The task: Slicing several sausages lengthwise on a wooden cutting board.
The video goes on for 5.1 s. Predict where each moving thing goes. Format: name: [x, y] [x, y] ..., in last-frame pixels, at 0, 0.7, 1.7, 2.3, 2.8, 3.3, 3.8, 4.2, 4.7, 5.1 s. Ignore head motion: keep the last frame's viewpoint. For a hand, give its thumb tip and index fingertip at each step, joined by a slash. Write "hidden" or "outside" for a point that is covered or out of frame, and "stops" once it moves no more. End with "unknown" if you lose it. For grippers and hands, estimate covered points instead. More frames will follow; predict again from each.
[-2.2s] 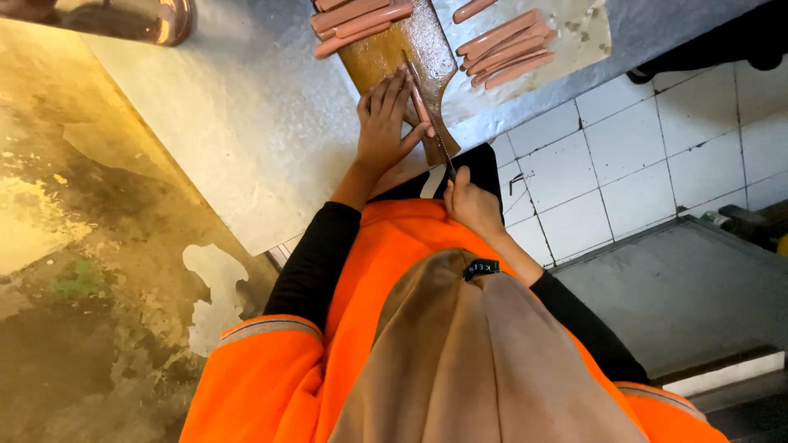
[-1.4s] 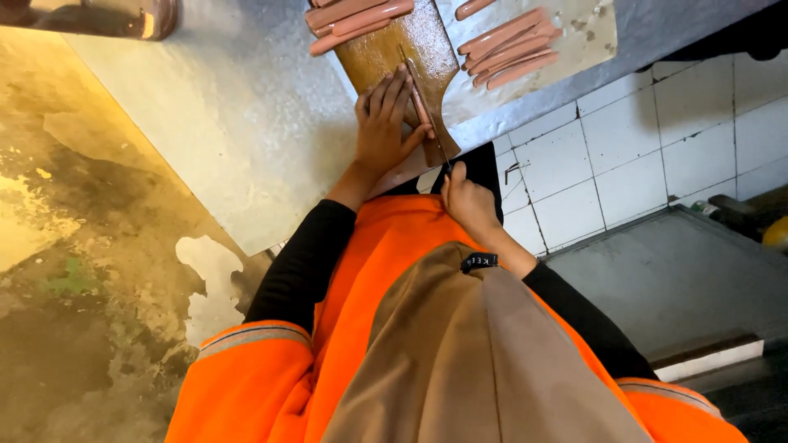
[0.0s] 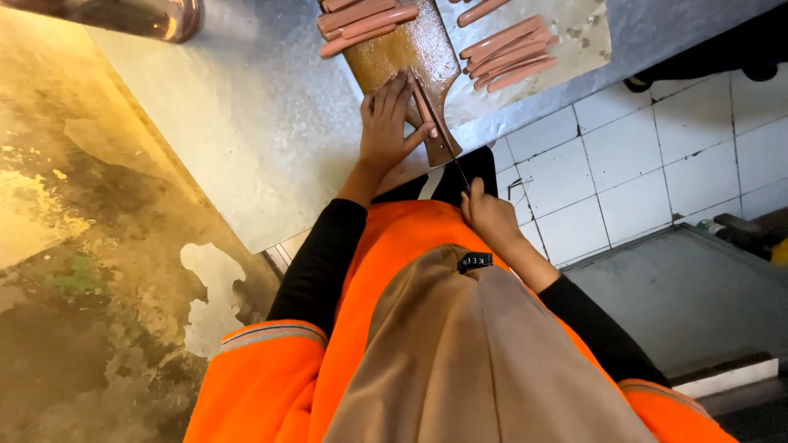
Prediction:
serrated knife with black handle: [448, 145] [435, 128] [434, 131] [432, 127] [432, 128] [432, 122] [437, 117] [433, 114] [449, 107] [527, 62]
pink sausage: [422, 106] [422, 109] [423, 111] [423, 110] [425, 107] [424, 109] [423, 98] [427, 96] [433, 109] [435, 71]
left hand: [436, 124]/[410, 82] [433, 125]/[413, 88] [435, 127]/[415, 87] [434, 128]/[416, 86] [434, 127]/[415, 90] [436, 125]/[416, 87] [431, 114]/[403, 79] [434, 109]/[408, 84] [427, 103]/[411, 81] [447, 88]/[417, 57]
right hand: [466, 195]/[480, 190] [446, 187]/[460, 178] [446, 188]/[461, 184] [445, 184]/[461, 179] [445, 179]/[463, 174] [443, 175]/[459, 169] [450, 169]/[462, 159] [452, 161]/[464, 153] [470, 154]/[478, 152] [528, 127]/[535, 135]

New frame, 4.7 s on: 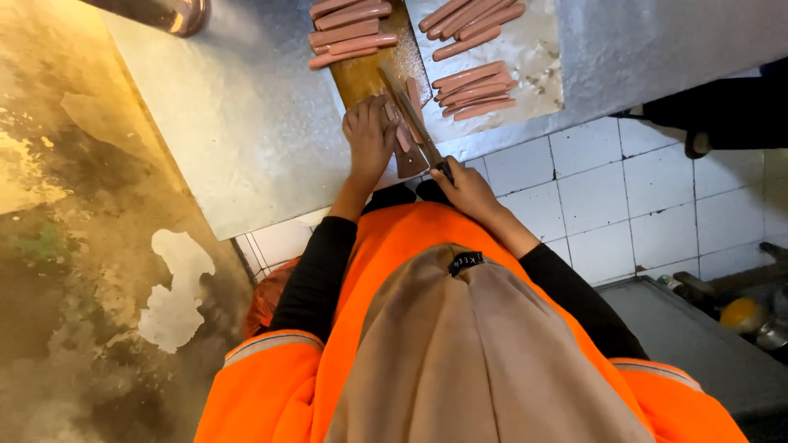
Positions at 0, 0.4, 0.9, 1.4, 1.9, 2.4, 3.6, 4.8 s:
serrated knife with black handle: [419, 126] [489, 94] [525, 104] [525, 106] [463, 99] [411, 125] [411, 128] [411, 119]
pink sausage: [401, 123] [413, 92] [457, 58] [455, 37] stops
pink sausage: [363, 43] [363, 43] [363, 43] [345, 23] [354, 59] [386, 99] [401, 104] [402, 105]
left hand: [400, 120]/[387, 98] [422, 111]/[396, 79] [431, 87]/[439, 61] [368, 42]/[370, 18] [351, 62]/[348, 59] [402, 125]/[388, 91] [408, 125]/[398, 81] [410, 127]/[401, 86]
right hand: [434, 170]/[443, 170] [487, 151]/[494, 160] [512, 157]/[512, 167] [507, 155]/[507, 164] [463, 164]/[462, 160] [425, 189]/[425, 171] [417, 185]/[430, 188] [415, 175]/[431, 173]

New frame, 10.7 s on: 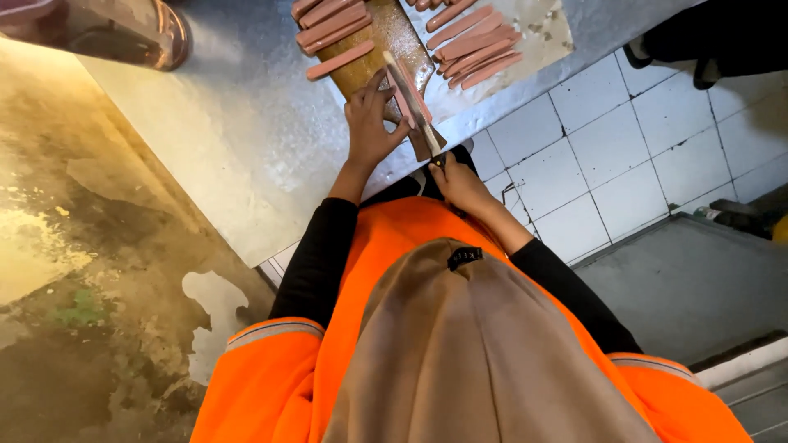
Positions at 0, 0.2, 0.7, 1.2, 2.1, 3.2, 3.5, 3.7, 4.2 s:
serrated knife with black handle: [416, 113] [425, 125] [487, 104] [519, 83] [507, 85] [399, 108] [387, 127] [388, 118] [388, 114]
pink sausage: [404, 97] [403, 98] [398, 86] [428, 46] [457, 42] hidden hidden hidden hidden
pink sausage: [340, 60] [340, 60] [340, 60] [340, 60] [340, 60] [335, 88] [337, 102] [349, 100] [349, 98]
left hand: [409, 122]/[394, 91] [410, 122]/[395, 91] [421, 95]/[386, 75] [417, 67]/[420, 29] [454, 64]/[452, 42] [366, 101]/[350, 72] [365, 111]/[355, 83] [374, 113]/[355, 78] [390, 122]/[360, 73]
right hand: [434, 167]/[443, 171] [443, 181]/[458, 179] [486, 169]/[493, 172] [512, 150]/[516, 156] [508, 147]/[513, 152] [423, 176]/[421, 157] [408, 186]/[411, 168] [408, 181]/[412, 163] [408, 176]/[410, 158]

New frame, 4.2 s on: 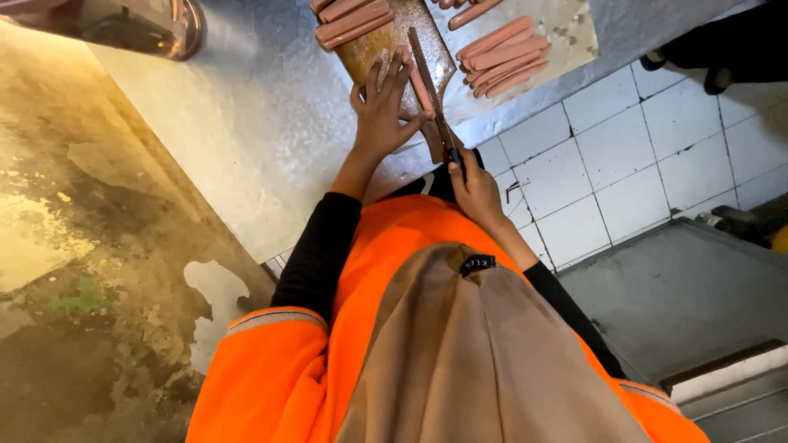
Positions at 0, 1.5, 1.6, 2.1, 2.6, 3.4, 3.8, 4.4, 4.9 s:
serrated knife with black handle: [436, 105] [430, 104] [431, 104] [430, 104] [428, 104] [447, 131] [445, 125] [456, 119] [434, 117]
right hand: [454, 169]/[456, 151] [452, 165]/[466, 153] [452, 166]/[465, 152] [449, 159]/[463, 152] [445, 158]/[464, 154] [471, 190]/[487, 189] [463, 179]/[479, 179] [469, 175]/[483, 175] [451, 173]/[461, 160]

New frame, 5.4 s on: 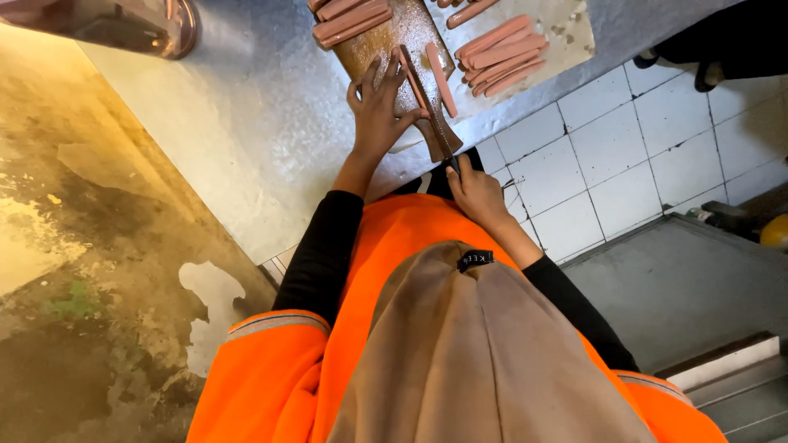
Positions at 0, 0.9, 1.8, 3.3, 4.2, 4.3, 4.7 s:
serrated knife with black handle: [432, 114] [429, 112] [425, 111] [427, 109] [439, 126] [441, 128] [477, 111]
left hand: [433, 114]/[405, 69] [434, 119]/[407, 70] [433, 116]/[405, 73] [434, 115]/[403, 67] [422, 112]/[403, 61] [416, 110]/[407, 69] [397, 105]/[378, 80]
right hand: [451, 172]/[461, 161] [449, 167]/[466, 157] [447, 165]/[464, 151] [447, 162]/[464, 149] [455, 181]/[466, 184] [458, 183]/[469, 185] [479, 173]/[484, 182]

